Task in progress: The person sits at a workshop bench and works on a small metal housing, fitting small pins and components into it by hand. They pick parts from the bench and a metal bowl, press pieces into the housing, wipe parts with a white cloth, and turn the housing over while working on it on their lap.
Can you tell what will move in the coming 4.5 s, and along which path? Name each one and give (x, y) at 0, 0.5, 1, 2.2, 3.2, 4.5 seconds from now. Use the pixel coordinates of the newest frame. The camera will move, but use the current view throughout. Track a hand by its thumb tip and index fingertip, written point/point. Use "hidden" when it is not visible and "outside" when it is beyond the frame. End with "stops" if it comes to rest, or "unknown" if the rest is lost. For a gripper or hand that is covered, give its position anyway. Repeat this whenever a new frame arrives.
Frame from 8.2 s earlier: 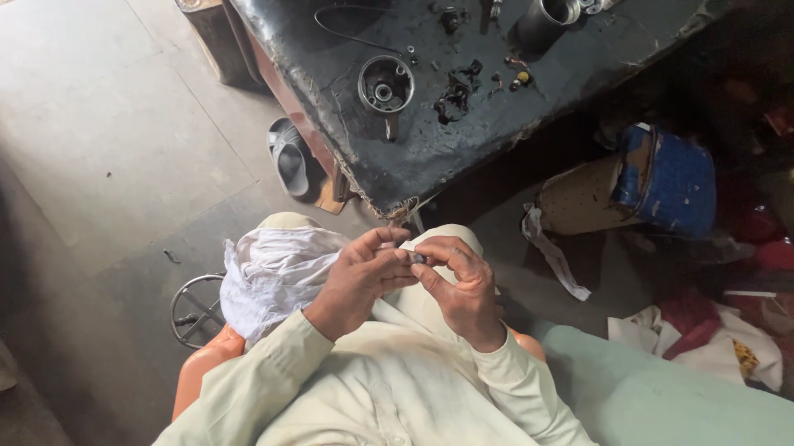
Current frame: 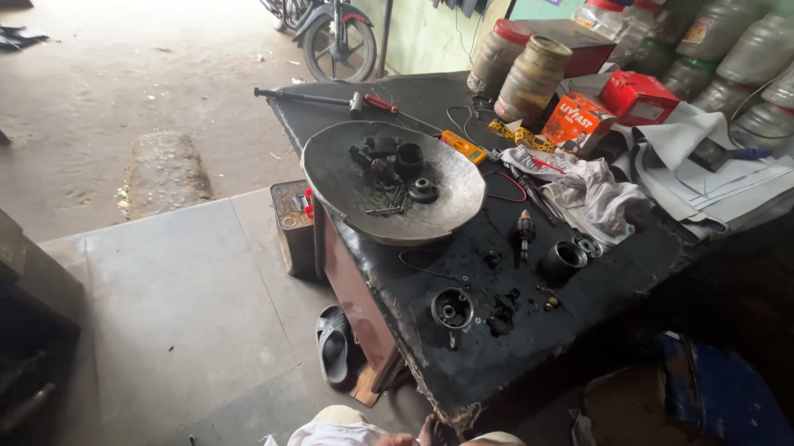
white cloth: (333, 436) (333, 436) (333, 436) (314, 442) (312, 440) outside

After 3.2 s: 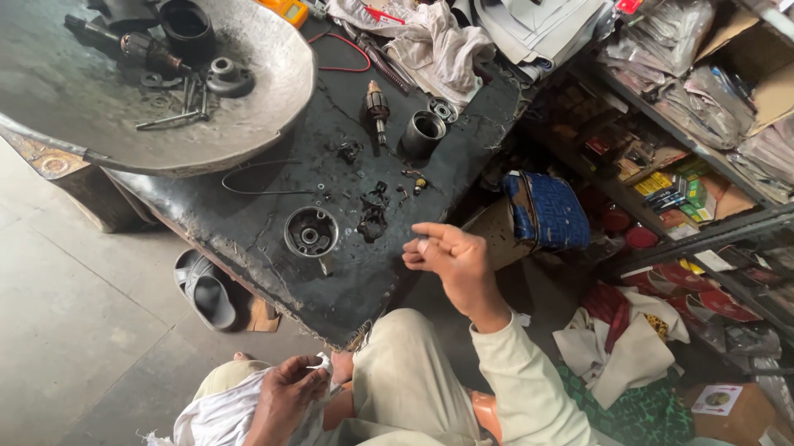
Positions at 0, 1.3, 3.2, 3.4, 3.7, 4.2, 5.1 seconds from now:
small dark metal piece: (421, 242) hidden hidden hidden hidden hidden (374, 336)
white cloth: (226, 414) (223, 440) hidden hidden hidden hidden (217, 438)
left hand: (320, 368)/(323, 364) (306, 362)/(307, 361) unknown
right hand: (423, 244)/(414, 228) (377, 354)/(384, 350) (373, 184)/(371, 172) (368, 177)/(365, 164) (278, 88)/(282, 79) (334, 104)/(340, 105) (384, 348)/(371, 331)

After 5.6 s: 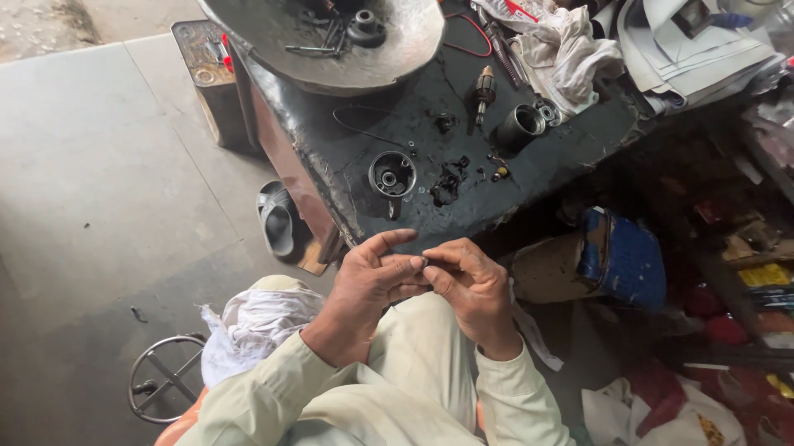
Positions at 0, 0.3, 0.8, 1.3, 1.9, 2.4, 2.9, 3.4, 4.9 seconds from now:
round metal housing: (392, 175) (392, 175) (392, 175) (392, 175) (392, 175) (392, 175) (369, 177) (371, 169) (379, 164)
small dark metal piece: (424, 261) (422, 261) (421, 268) (412, 269) (407, 259) (406, 259) hidden hidden hidden
left hand: (417, 258)/(415, 236) (411, 260)/(419, 240) (406, 263)/(427, 238) (401, 264)/(419, 241) (391, 253)/(390, 223) (394, 256)/(391, 227) (378, 216)/(338, 170) (368, 205)/(343, 164) (376, 200)/(355, 169)
right hand: (426, 274)/(423, 257) (426, 266)/(425, 252) (421, 276)/(422, 260) (415, 275)/(416, 264) (412, 268)/(409, 256) (411, 261)/(408, 251) (378, 174)/(378, 168) (381, 178)/(376, 173) (387, 172)/(406, 125)

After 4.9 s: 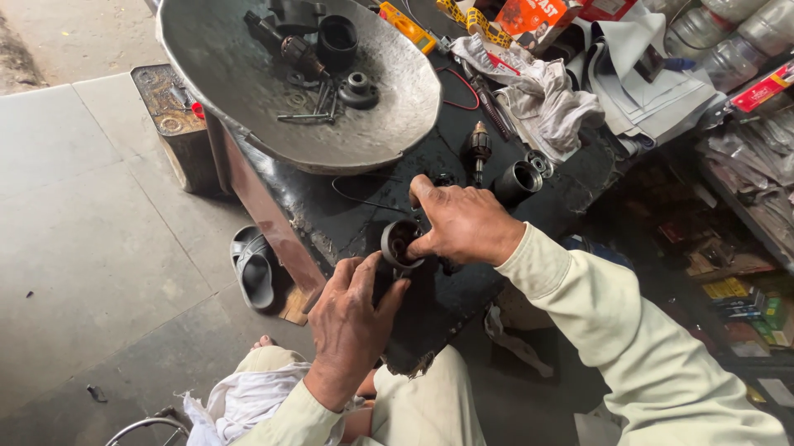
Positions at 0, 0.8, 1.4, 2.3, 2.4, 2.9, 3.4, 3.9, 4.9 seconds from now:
round metal housing: (402, 244) (402, 237) (409, 269) (409, 260) (408, 259) (409, 255) (416, 242) stops
black brush holder ring: (453, 257) (453, 257) (453, 257) (453, 257) (453, 257) (457, 256) (479, 265) (483, 274) (481, 289)
left hand: (403, 285)/(377, 252) (399, 278)/(388, 259) (373, 275)/(378, 253) (380, 259)/(387, 242) (381, 256)/(386, 241) (381, 253)/(389, 237) (376, 256)/(375, 230) (445, 302)/(443, 294) (437, 297)/(441, 294)
right hand: (408, 249)/(425, 198) (415, 246)/(414, 216) (459, 293)/(456, 274) (510, 279)/(512, 268) (490, 277)/(498, 260) (455, 274)/(477, 243) (478, 281)/(494, 248) (487, 293)/(487, 270) (457, 299)/(461, 290)

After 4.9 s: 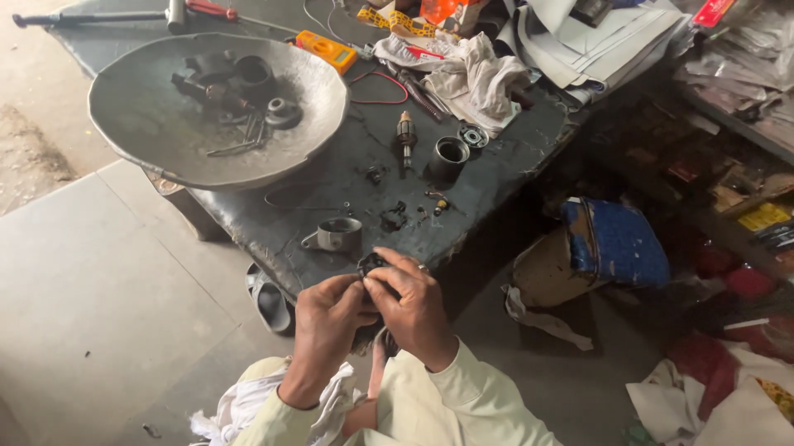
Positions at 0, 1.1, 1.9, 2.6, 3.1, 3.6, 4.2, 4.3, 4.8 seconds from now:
black brush holder ring: (373, 265) hidden (359, 301) (359, 301) (359, 301) (358, 276) (352, 284) stops
black brush holder ring: (393, 217) (393, 217) (393, 217) (391, 220) (413, 240) (414, 271) (402, 273) stops
left hand: (359, 283)/(371, 280) (344, 273)/(356, 289) (335, 334)/(350, 340) (285, 343)/(290, 335) (368, 296)/(337, 262) (380, 285)/(354, 281) (367, 310)/(336, 301) (367, 313)/(333, 293) (368, 307)/(336, 270)
right hand: (371, 281)/(374, 272) (407, 254)/(408, 242) (417, 293)/(398, 292) (396, 232)/(402, 202) (402, 243)/(410, 205) (403, 282)/(418, 251) (402, 287)/(414, 255) (400, 291)/(412, 257) (408, 295)/(413, 275)

